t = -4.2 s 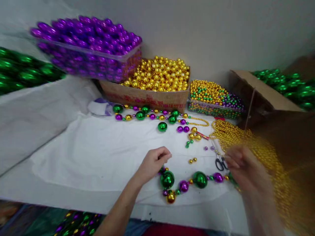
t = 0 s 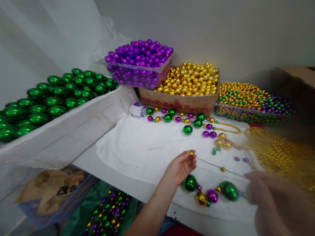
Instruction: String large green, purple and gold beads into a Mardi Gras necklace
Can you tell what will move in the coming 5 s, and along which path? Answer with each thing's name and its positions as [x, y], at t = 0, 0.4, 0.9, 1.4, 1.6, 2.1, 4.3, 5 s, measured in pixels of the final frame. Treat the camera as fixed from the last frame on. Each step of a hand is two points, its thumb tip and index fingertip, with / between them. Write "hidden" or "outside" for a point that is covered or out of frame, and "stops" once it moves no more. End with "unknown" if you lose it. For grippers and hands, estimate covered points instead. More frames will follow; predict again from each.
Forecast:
long beading needle: hidden [221, 171] [218, 171] [217, 169] [214, 166] [182, 141] [225, 157] [239, 168]
small gold bead: [191, 154] [192, 154] [193, 154] [193, 154] [192, 153] [193, 146] [204, 173] [204, 173]
left hand: [190, 153]/[193, 152] [190, 153]/[193, 153] [191, 153]/[195, 154] [191, 153]/[194, 154] [191, 153]/[193, 153] [191, 142]/[192, 145] [199, 162]/[204, 159] [208, 137]/[211, 134]

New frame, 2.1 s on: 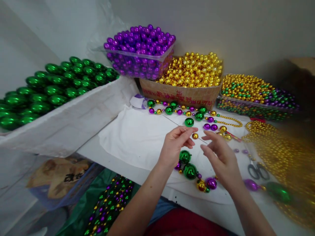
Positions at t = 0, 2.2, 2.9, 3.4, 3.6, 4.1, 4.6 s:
long beading needle: [185, 130] [227, 147] [240, 157] [236, 159] [229, 155] [224, 158] [222, 159]
small gold bead: [195, 136] [205, 162] stops
large purple bead: [207, 127] [207, 127] [209, 124] [202, 134] [198, 145] [201, 151] [202, 150]
left hand: [194, 131]/[194, 134] [200, 152]/[204, 149] [209, 129]/[212, 127] [206, 136]/[203, 129] [202, 151]/[198, 143] [204, 157]/[201, 148] [204, 156]/[201, 147]
right hand: [205, 146]/[204, 136] [261, 153]/[262, 158] [277, 172]/[276, 178] [269, 170]/[269, 170] [258, 169]/[254, 167] [250, 174]/[246, 168] [240, 177]/[235, 169]

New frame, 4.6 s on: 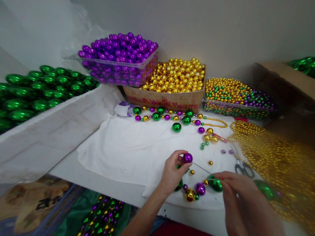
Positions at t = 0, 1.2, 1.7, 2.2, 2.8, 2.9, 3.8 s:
long beading needle: [203, 169] [195, 151] [192, 149] [195, 148] [220, 149] [218, 145] [237, 152]
large purple bead: [188, 158] [203, 155] [203, 155] [204, 162] [204, 171] stops
left hand: [191, 164]/[188, 154] [199, 155]/[198, 150] [197, 146]/[199, 151] [204, 147]/[206, 151] [210, 153]/[209, 151] [205, 151]/[205, 150] [204, 152]/[204, 152]
right hand: [221, 188]/[215, 178] [210, 161]/[210, 163] [209, 161]/[208, 155] [213, 161]/[211, 163] [240, 160]/[238, 162] [243, 161]/[242, 163] [265, 167]/[264, 168]

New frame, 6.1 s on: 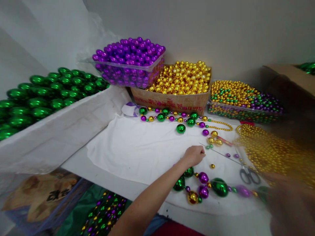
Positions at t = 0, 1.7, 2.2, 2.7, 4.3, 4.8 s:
long beading needle: hidden hidden hidden hidden [241, 107] [207, 143]
small green bead: [204, 154] [203, 156] [203, 156] hidden hidden [183, 173]
left hand: [204, 155]/[205, 155] [206, 161]/[204, 157] [206, 160]/[204, 157] [205, 156]/[203, 154] [203, 186]/[200, 183] [186, 176]/[184, 175]

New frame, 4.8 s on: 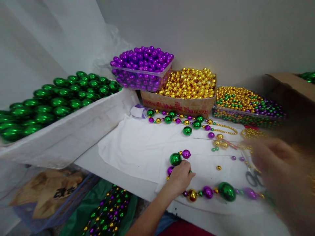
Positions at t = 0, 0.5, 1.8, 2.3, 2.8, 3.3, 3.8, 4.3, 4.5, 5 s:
long beading needle: [217, 140] [210, 145] [209, 149] [209, 154] [208, 159] [208, 166] [210, 164] [206, 168] [205, 168] [194, 156]
small green bead: [190, 172] [189, 173] [189, 171] [190, 171] [184, 159] [182, 156] [184, 155] [184, 157] [185, 158] [201, 162]
left hand: [194, 175]/[191, 173] [192, 175]/[190, 174] [193, 174]/[191, 172] [194, 174]/[192, 173] [184, 157]/[186, 158] [181, 155]/[186, 154] [182, 155]/[184, 153] [183, 157]/[186, 156] [183, 157]/[186, 156] [200, 158]/[202, 161]
right hand: [250, 144]/[254, 145] [235, 149]/[235, 150] [235, 154]/[233, 155] unknown

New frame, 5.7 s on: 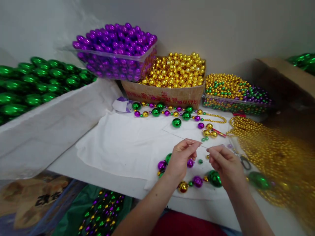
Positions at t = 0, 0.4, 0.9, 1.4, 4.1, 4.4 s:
long beading needle: [186, 140] [204, 132] [203, 131] [203, 130] hidden hidden
left hand: [200, 145]/[200, 147] [178, 136]/[180, 132] [167, 149]/[168, 147] [163, 158]/[164, 156] [192, 147]/[195, 146] [194, 149]/[196, 148]
right hand: [211, 150]/[209, 153] [227, 140]/[228, 145] stops

